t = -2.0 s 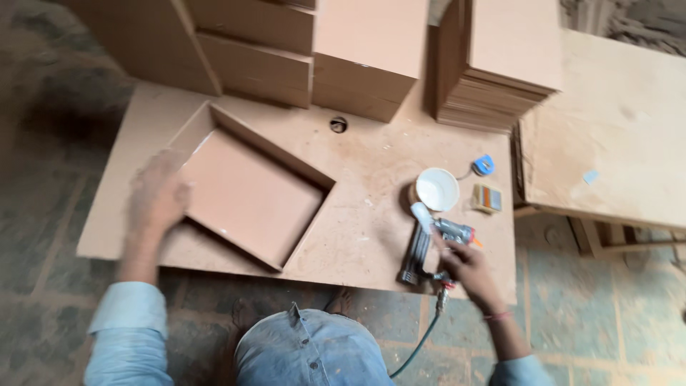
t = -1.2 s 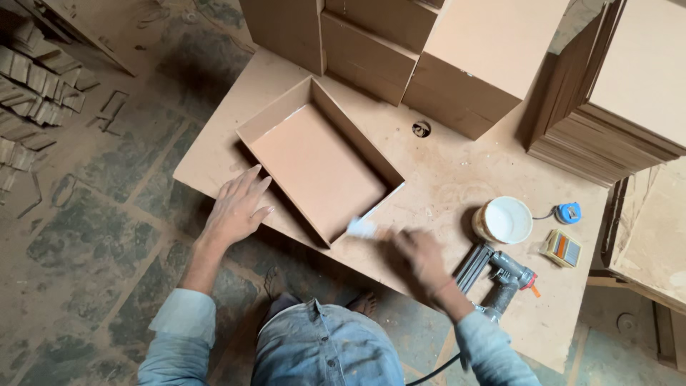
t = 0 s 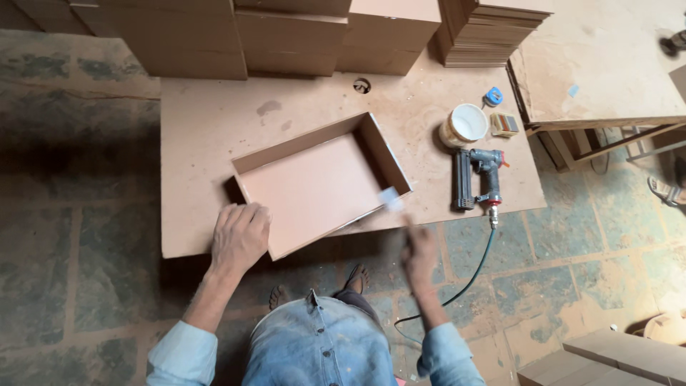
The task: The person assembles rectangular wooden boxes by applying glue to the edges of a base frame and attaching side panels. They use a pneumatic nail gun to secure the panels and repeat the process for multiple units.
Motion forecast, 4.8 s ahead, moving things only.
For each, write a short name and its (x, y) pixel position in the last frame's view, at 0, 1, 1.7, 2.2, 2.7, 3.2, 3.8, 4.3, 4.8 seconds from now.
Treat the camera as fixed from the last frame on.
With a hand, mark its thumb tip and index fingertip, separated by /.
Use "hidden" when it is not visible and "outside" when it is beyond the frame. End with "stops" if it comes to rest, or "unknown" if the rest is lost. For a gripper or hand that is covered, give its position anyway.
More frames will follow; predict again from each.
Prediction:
rectangular wooden box: (319, 184) (301, 161) (310, 162) (307, 170) (327, 180) (329, 180) (326, 179) (320, 160) (344, 148)
flat wooden panel: (517, 4) (517, 4) (517, 4) (517, 4) (517, 4) (517, 4) (517, 4) (517, 4) outside
glue brush with wooden handle: (402, 212) (406, 225) (402, 210) (415, 228) (359, 246) (296, 271) (460, 196) (504, 111) (504, 111)
left hand: (267, 221)/(265, 214) (336, 235)/(326, 235) (261, 203)/(270, 180) (317, 226)/(302, 200) (294, 212)/(280, 204) (231, 215)/(229, 203) (249, 224)/(269, 190) (310, 251)/(302, 225) (329, 247)/(316, 233)
right hand: (411, 248)/(406, 218) (405, 240)/(405, 221) (408, 228)/(401, 205) (414, 250)/(410, 224) (371, 270)/(359, 244) (320, 305)/(307, 268) (467, 222)/(461, 200) (452, 113)/(449, 95) (471, 30)/(476, 20)

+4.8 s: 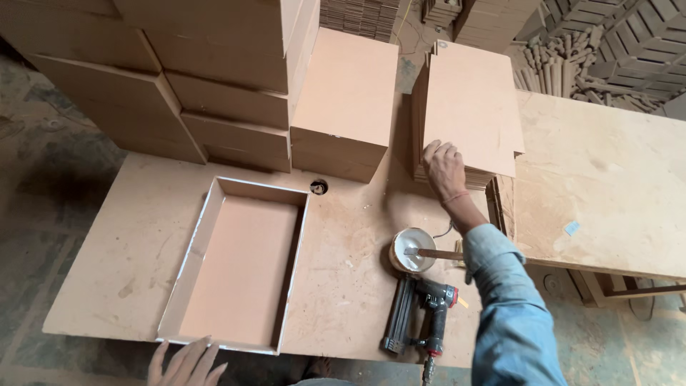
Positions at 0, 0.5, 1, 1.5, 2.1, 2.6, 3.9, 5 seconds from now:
rectangular wooden box: (238, 265) (201, 278) outside outside outside (15, 376) (31, 334) outside
flat wooden panel: (472, 107) (505, 90) (138, 284) (169, 284) (185, 274) (196, 280) (198, 269) (169, 271)
pneumatic nail gun: (422, 314) (422, 314) (422, 314) (422, 314) (422, 314) (422, 314) (358, 360) (258, 370)
left hand: (223, 361)/(211, 342) (247, 344)/(244, 324) (206, 357)/(172, 285) (204, 333)/(193, 286) (210, 330)/(198, 288) (211, 331)/(200, 292) (223, 325)/(214, 291) (223, 325)/(221, 296)
right hand: (437, 149)/(443, 140) (550, 103)/(546, 99) (293, 329)/(322, 295) (278, 327)/(300, 302) (283, 337)/(304, 310) (296, 338)/(304, 320) (352, 375)/(359, 366) outside

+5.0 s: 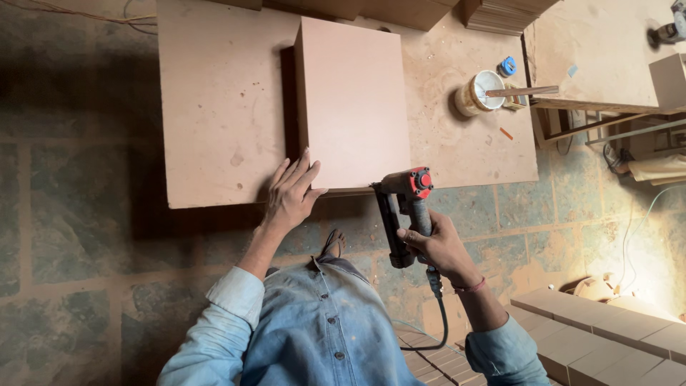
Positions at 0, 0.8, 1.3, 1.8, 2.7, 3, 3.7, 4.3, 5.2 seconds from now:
rectangular wooden box: (350, 109) (273, 104) (275, 93) (359, 98) (524, 100) (516, 101) (472, 102) (387, 102) (312, 98)
flat wooden panel: (355, 105) (354, 103) (355, 102) (353, 103) (381, 130) stops
pneumatic nail gun: (405, 209) (351, 205) (358, 206) (401, 208) (497, 207) (495, 211) (456, 209) (407, 209) (355, 195)
left hand: (324, 190)/(315, 162) (314, 187)/(318, 164) (314, 184)/(319, 164) (319, 58)/(320, 22) (324, 180)/(311, 161) (324, 181)/(313, 162) (321, 181)/(313, 162) (317, 180)/(318, 164) (315, 179)/(322, 164)
right hand: (399, 231)/(411, 232) (357, 231)/(370, 229) (362, 231)/(375, 233) (391, 227)/(392, 217) (479, 230)/(477, 220) (472, 229)/(476, 229) (441, 234)/(442, 221) (402, 235)/(409, 231) (362, 226)/(371, 224)

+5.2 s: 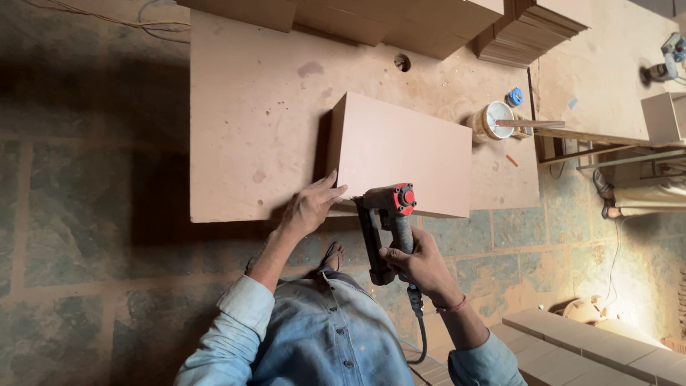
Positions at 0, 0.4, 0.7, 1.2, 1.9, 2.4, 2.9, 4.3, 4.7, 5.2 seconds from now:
rectangular wooden box: (401, 158) (401, 156) (408, 157) (389, 151) (369, 142) (370, 142) (370, 136) (391, 143) (401, 162) (401, 160)
flat wooden panel: (404, 155) (404, 154) (411, 155) (392, 147) (371, 140) (372, 140) (374, 135) (394, 136) (403, 160) (403, 158)
pneumatic nail gun: (387, 224) (386, 223) (404, 238) (438, 225) (466, 237) (448, 241) (436, 240) (456, 236) (486, 252) (482, 253)
left hand: (335, 199)/(343, 185) (332, 198)/(345, 184) (340, 191)/(347, 181) (329, 124)/(329, 100) (362, 231)/(346, 204) (360, 231)/(346, 204) (354, 228)/(346, 206) (329, 157)/(323, 130) (340, 203)/(335, 189) (340, 202)/(332, 185)
right hand: (384, 250)/(393, 249) (381, 250)/(391, 246) (399, 260)/(406, 257) (427, 241)/(433, 242) (462, 259)/(460, 243) (445, 265)/(449, 258) (435, 266)/(440, 261) (447, 256)/(451, 253) (483, 270)/(483, 261) (474, 273)/(478, 265)

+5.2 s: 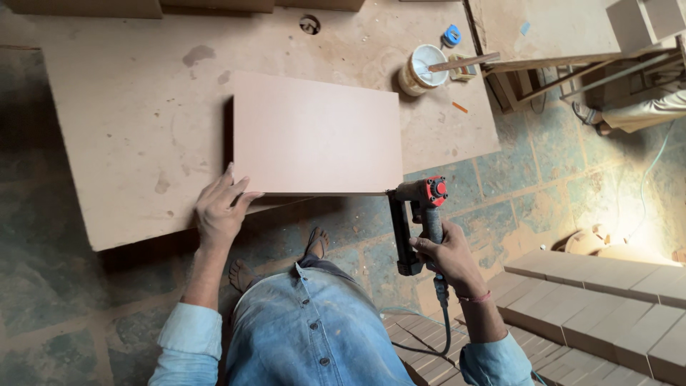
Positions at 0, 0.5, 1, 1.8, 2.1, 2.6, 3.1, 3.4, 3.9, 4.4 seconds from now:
rectangular wooden box: (316, 136) (317, 134) (315, 138) (314, 137) (314, 137) (326, 144) (305, 197) (357, 6) outside outside
flat wooden panel: (317, 133) (318, 131) (316, 134) (318, 134) (317, 134) (327, 140) (305, 197) (391, 46) hidden hidden
pneumatic nail gun: (418, 217) (383, 214) (342, 214) (300, 209) (300, 209) (419, 194) (450, 158) (430, 159) (421, 156) (412, 157)
left hand: (259, 194)/(245, 178) (261, 192)/(250, 177) (255, 191)/(252, 177) (250, 188)/(258, 174) (250, 186)/(257, 174) (251, 166)/(239, 137) (248, 251)/(226, 243) (343, 120)/(276, 70) outside outside
right hand: (412, 240)/(417, 230) (380, 241)/(381, 227) (341, 242)/(343, 226) (300, 237)/(305, 224) (301, 236)/(310, 232) (408, 214)/(412, 210) (455, 162)/(451, 159) (438, 167)/(433, 166) (430, 159)/(427, 160) (424, 153)/(421, 156)

